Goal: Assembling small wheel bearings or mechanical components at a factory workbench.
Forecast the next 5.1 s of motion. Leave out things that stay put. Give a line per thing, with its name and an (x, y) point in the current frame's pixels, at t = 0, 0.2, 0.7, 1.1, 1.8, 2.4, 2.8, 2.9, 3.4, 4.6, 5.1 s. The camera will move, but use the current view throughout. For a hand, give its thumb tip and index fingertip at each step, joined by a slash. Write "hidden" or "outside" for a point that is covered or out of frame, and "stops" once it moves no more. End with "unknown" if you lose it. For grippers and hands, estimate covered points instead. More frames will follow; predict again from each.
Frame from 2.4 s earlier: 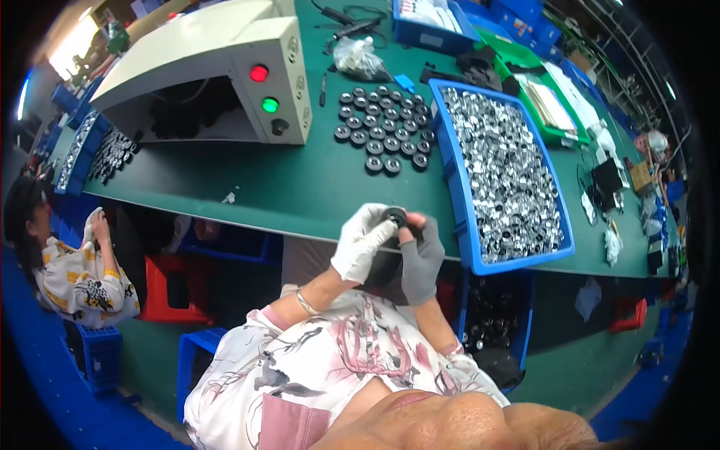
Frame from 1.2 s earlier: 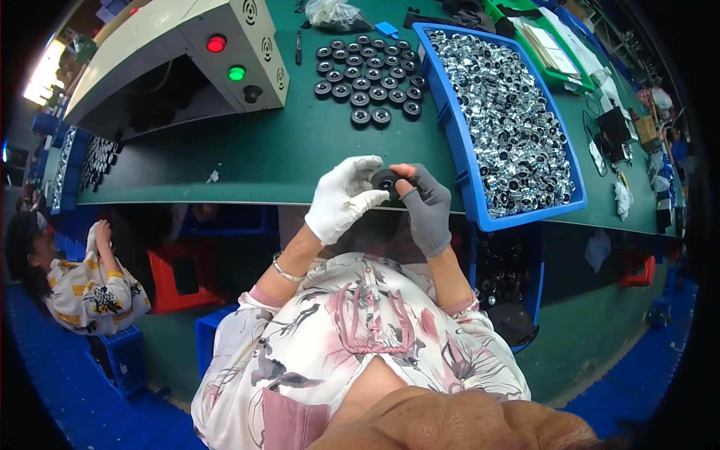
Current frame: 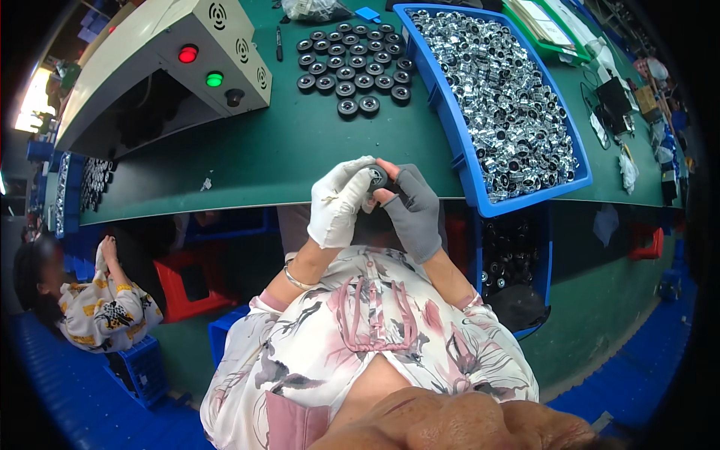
small black rubber tire: (376, 178) (378, 180) (377, 171) (384, 178) (388, 185) (386, 187) (391, 191) (391, 194) (396, 194) (391, 196) (393, 227)
small chrome wheel hub: (375, 174) (376, 175) (380, 177) (384, 178) (388, 186) (390, 189) (393, 192) (394, 193) (397, 193) (391, 197) (393, 227)
left hand: (366, 174)/(371, 160) (371, 176)/(374, 166) (372, 171)/(368, 157) (369, 175)/(366, 151) (377, 183)/(373, 157) (366, 174)/(378, 160) (378, 186)/(394, 184) (382, 187)/(396, 184) (390, 189)/(398, 181) (375, 190)/(382, 173) (383, 223)/(385, 195)
right hand: (378, 193)/(381, 161) (378, 195)/(383, 164) (380, 190)/(384, 155) (374, 195)/(379, 162) (397, 179)/(386, 172) (379, 203)/(387, 170) (379, 204)/(390, 173) (381, 206)/(390, 175) (387, 205)/(393, 173) (398, 202)/(390, 183) (405, 219)/(387, 213)

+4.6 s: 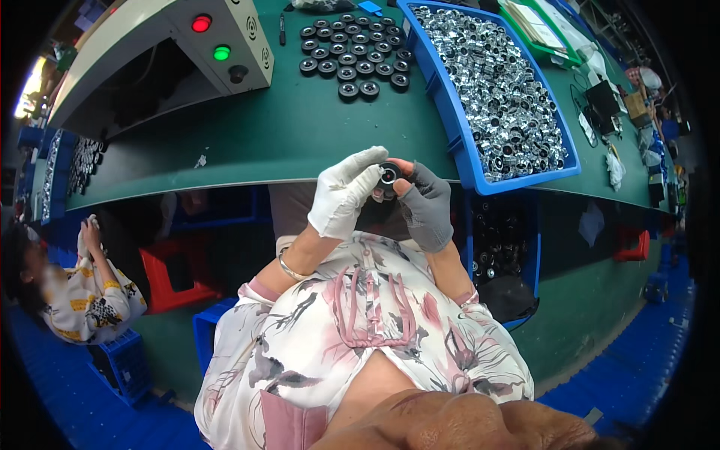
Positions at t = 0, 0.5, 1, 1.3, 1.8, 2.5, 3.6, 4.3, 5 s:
small black rubber tire: (388, 174) (390, 205) (384, 201) (383, 200) (381, 202) (375, 207) (367, 209) (352, 203) (352, 214)
small chrome wheel hub: (388, 175) (390, 205) hidden hidden hidden hidden hidden (353, 204) hidden
left hand: (374, 167)/(379, 152) (380, 200)/(382, 174) (374, 201)/(383, 189) (379, 202)/(391, 195) (377, 197)/(389, 194) (368, 204)/(386, 204) (367, 218)/(368, 206) (350, 205)/(349, 191) (345, 214)/(349, 204)
right hand: (396, 180)/(388, 163) (403, 197)/(384, 191) (382, 220)/(384, 185) (384, 214)/(385, 186) (383, 215)/(381, 189) (376, 224)/(376, 195) (378, 212)/(376, 208) (359, 212)/(356, 203) (349, 221)/(347, 198)

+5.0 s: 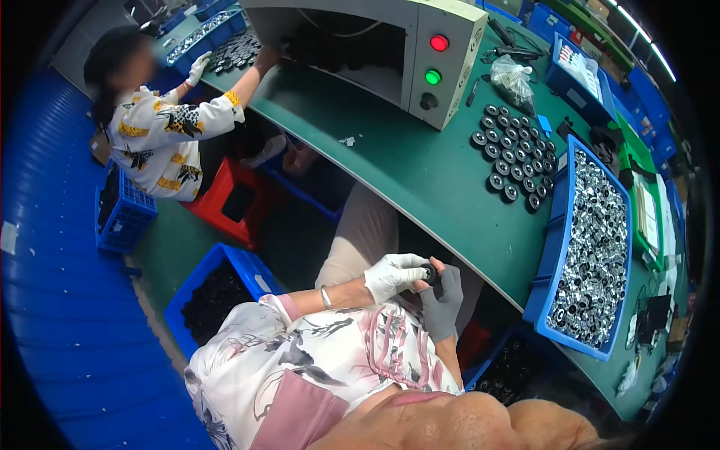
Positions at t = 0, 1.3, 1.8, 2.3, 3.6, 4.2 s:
small black rubber tire: (429, 274) (432, 279) (424, 277) (424, 274) (434, 240) (448, 244)
left hand: (424, 271)/(431, 265) (431, 278)/(440, 273) (419, 276)/(430, 271) (422, 277)/(434, 266) (420, 238)/(437, 232) (438, 228)/(456, 233)
right hand: (423, 278)/(435, 260) (416, 19)/outside outside unknown

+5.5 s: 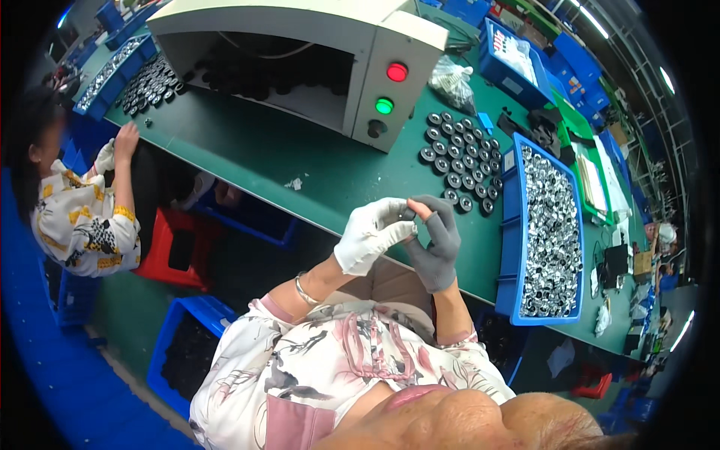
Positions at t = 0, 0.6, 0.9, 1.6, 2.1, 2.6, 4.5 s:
small black rubber tire: (407, 215) (423, 218) (420, 216) (423, 218) (430, 227) (431, 231) (445, 223)
left hand: (410, 223)/(416, 211) (433, 228)/(426, 210) (426, 224)/(423, 207) (424, 230)/(422, 204) (428, 232)/(427, 215) (426, 238)/(426, 224) (438, 226)/(438, 214)
right hand: (404, 232)/(411, 202) (438, 238)/(447, 206) (439, 223)/(436, 209) (433, 222)/(433, 207) (437, 239)/(437, 216) (437, 240)/(436, 223) (451, 235)/(455, 218)

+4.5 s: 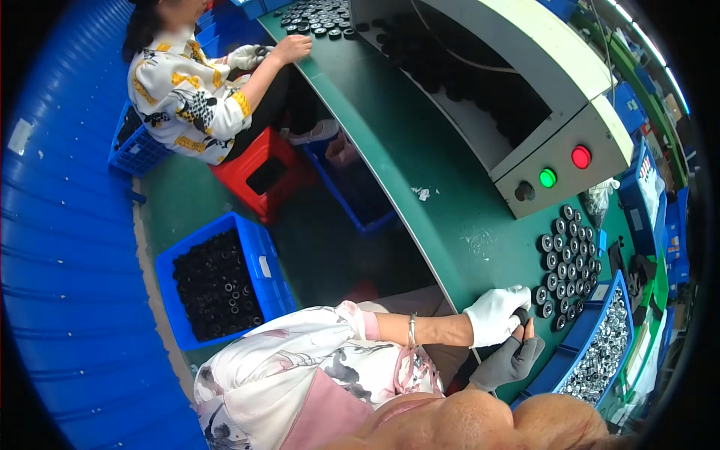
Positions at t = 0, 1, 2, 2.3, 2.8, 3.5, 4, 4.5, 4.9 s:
small black rubber tire: (521, 316) (520, 326) (519, 332) (523, 318) (521, 321) (509, 314) (513, 328) (508, 321) (508, 325)
left hand: (514, 315)/(521, 305) (512, 322)/(531, 317) (515, 325)/(519, 312) (515, 328)/(520, 321) (515, 321)/(518, 321) (507, 319)/(512, 316) (511, 319)/(518, 324) (508, 309)/(511, 317) (508, 323)/(511, 323)
right hand: (518, 331)/(532, 318) (528, 335)/(527, 319) (530, 339)/(525, 316) (517, 327)/(526, 311) (509, 327)/(528, 317) (513, 325)/(524, 314) (511, 336)/(525, 333) (527, 330)/(536, 328) (502, 344)/(510, 340)

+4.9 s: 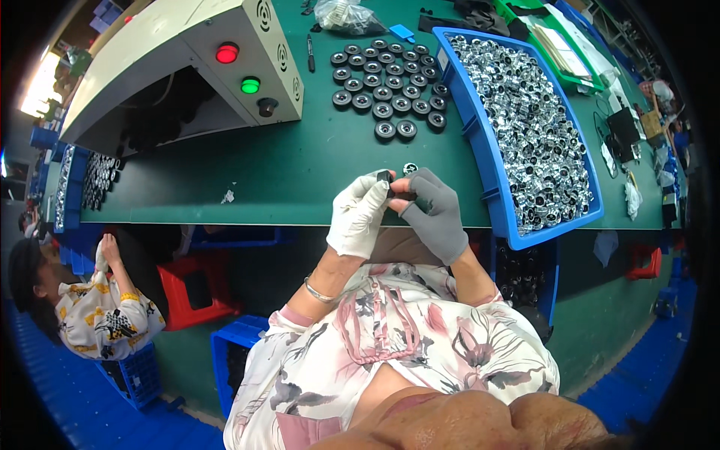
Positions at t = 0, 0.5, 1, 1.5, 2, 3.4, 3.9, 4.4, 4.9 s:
small black rubber tire: (384, 183) (403, 186) (404, 196) (400, 196) (375, 177) (389, 184) (377, 180) (348, 158) (354, 156)
small chrome wheel hub: (411, 169) (411, 169) (411, 169) (411, 169) (411, 169) (389, 193) hidden hidden hidden
left hand: (381, 183)/(389, 177) (395, 195)/(394, 178) (406, 216)/(403, 179) (397, 210)/(397, 190) (380, 188)/(378, 184) (391, 197)/(386, 176) (384, 193)/(373, 181) (352, 159)/(346, 156) (353, 159)/(347, 144)
right hand: (398, 200)/(400, 189) (404, 202)/(411, 203) (415, 194)/(410, 201) (405, 205)/(406, 207) (413, 183)/(416, 161) (396, 200)/(394, 173) (384, 192)/(383, 172) (360, 159)/(356, 152) (375, 152)/(371, 147)

